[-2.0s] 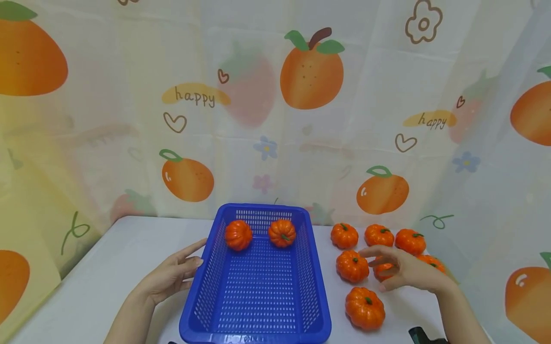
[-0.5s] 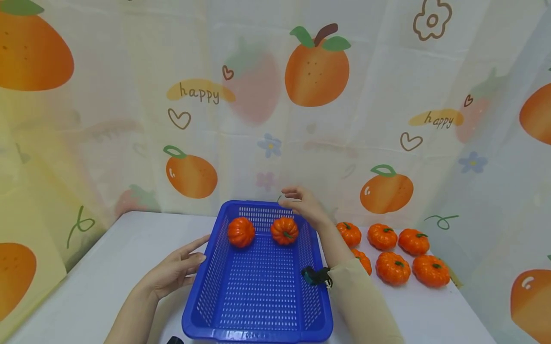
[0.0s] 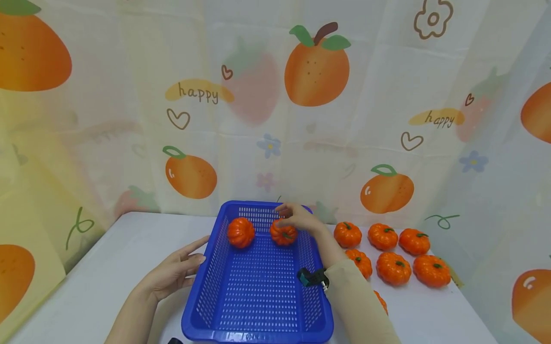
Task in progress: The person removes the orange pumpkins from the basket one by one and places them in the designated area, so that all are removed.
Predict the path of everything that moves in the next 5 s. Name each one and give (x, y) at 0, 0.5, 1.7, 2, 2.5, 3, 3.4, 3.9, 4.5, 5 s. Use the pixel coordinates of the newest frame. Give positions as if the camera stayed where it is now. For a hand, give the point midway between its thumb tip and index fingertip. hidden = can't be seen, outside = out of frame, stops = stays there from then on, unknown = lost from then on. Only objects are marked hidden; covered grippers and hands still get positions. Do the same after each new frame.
small orange pumpkin: (283, 232) (276, 236) (273, 217) (281, 203) (307, 190) (348, 198) (382, 219) (402, 262) (415, 305) (415, 310)
right hand: (270, 217) (270, 234) (266, 213) (275, 200) (301, 188) (342, 194) (377, 216) (399, 252) (406, 294) (407, 299)

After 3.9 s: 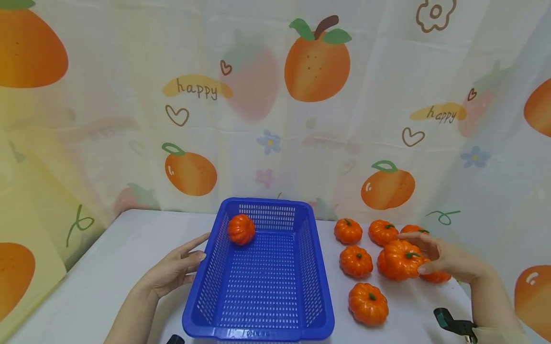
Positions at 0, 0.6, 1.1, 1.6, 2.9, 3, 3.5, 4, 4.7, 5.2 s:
small orange pumpkin: (401, 259) (414, 302) stops
small orange pumpkin: (241, 229) (241, 229) (241, 229) (241, 229) (241, 229) (241, 229) (241, 229) (240, 230) (247, 221) (250, 195)
right hand: (399, 250) (406, 291) (408, 296) unknown

